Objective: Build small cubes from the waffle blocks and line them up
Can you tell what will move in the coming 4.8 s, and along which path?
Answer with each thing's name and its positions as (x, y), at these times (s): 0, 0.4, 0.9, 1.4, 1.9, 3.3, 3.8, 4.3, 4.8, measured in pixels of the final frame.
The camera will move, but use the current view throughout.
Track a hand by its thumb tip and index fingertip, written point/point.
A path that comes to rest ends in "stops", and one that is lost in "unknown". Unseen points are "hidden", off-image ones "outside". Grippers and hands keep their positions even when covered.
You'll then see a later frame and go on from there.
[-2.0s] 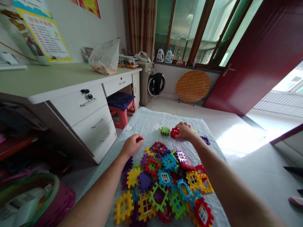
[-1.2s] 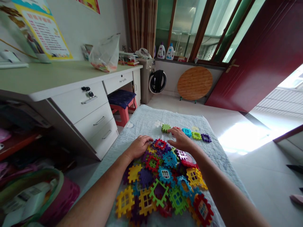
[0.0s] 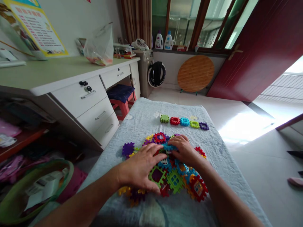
blue waffle block with white window: (169, 148) (174, 144) (176, 147) (180, 142) (176, 147) (184, 121) stops
solid red waffle block: (187, 150) (187, 150) (187, 150) (187, 150) (187, 150) (187, 150) (187, 150) (188, 146) (192, 141)
left hand: (160, 191)/(169, 156) (153, 169)/(167, 157) (147, 134)/(148, 129) (144, 134)/(144, 132) (144, 135)/(144, 132) (144, 135)/(145, 133) (145, 136)/(146, 134) stops
right hand: (172, 150)/(166, 146) (175, 144)/(173, 136) (173, 152)/(173, 142) (177, 146)/(177, 136) (173, 153)/(175, 142) (184, 125)/(183, 117) (193, 146)/(190, 137) (188, 151)/(187, 144) (198, 143)/(198, 141)

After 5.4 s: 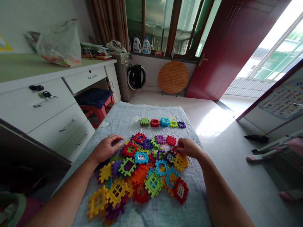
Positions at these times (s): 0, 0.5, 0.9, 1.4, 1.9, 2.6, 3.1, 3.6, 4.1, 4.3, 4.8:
solid red waffle block: (171, 141) (171, 141) (171, 141) (171, 141) (171, 140) (171, 140) (155, 121) stops
red window waffle block: (176, 150) (179, 150) (184, 141) (183, 143) (172, 139) (171, 139) (156, 120) stops
right hand: (179, 149)/(180, 149) (182, 147)/(183, 146) (185, 142)/(184, 142) (182, 148)/(184, 142) (171, 144)/(171, 137) (170, 145)/(171, 139) (156, 124)/(156, 118) (154, 126)/(154, 118) (157, 126)/(157, 115) (171, 139)/(168, 131) (182, 160)/(181, 157)

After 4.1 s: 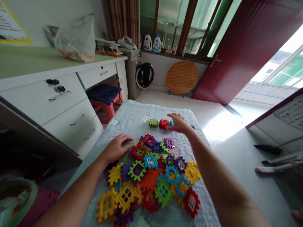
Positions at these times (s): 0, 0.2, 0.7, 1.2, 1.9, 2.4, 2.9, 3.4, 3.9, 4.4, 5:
yellow window waffle block: (192, 173) (192, 173) (192, 169) (191, 146) (189, 149) (189, 149) (189, 149) (189, 149) (189, 150) (180, 151) (163, 137)
yellow frame waffle block: hidden hidden hidden (194, 169) (194, 169) (194, 158) (192, 162) (189, 147) (188, 148) (180, 150) (163, 136)
left hand: (132, 146)/(134, 142) (133, 146)/(133, 142) (134, 145)/(134, 142) (134, 146)/(134, 142) (133, 146)/(134, 142) (134, 146)/(134, 142) (134, 146)/(134, 142) (134, 146)/(134, 142) (136, 145)/(137, 139) (178, 158)/(181, 145) (160, 144)/(162, 135)
right hand: (167, 129)/(167, 117) (183, 145)/(179, 136) (193, 169)/(193, 165) (195, 148)/(194, 147) (195, 174)/(196, 165) (193, 163)/(195, 158) (194, 169)/(193, 160) (189, 153)/(188, 145) (188, 153)/(188, 146) (179, 157)/(179, 144) (183, 151)/(184, 139)

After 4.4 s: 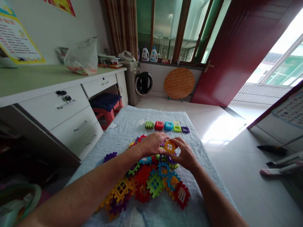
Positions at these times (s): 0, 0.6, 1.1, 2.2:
yellow window waffle block: (169, 147) (155, 136) hidden (141, 125)
yellow frame waffle block: (169, 146) (155, 134) hidden (141, 124)
left hand: (167, 153)/(171, 142) (152, 141)/(154, 134) unknown
right hand: (169, 153)/(169, 141) (173, 147)/(174, 136) (179, 146)/(177, 140) (179, 147)/(175, 142)

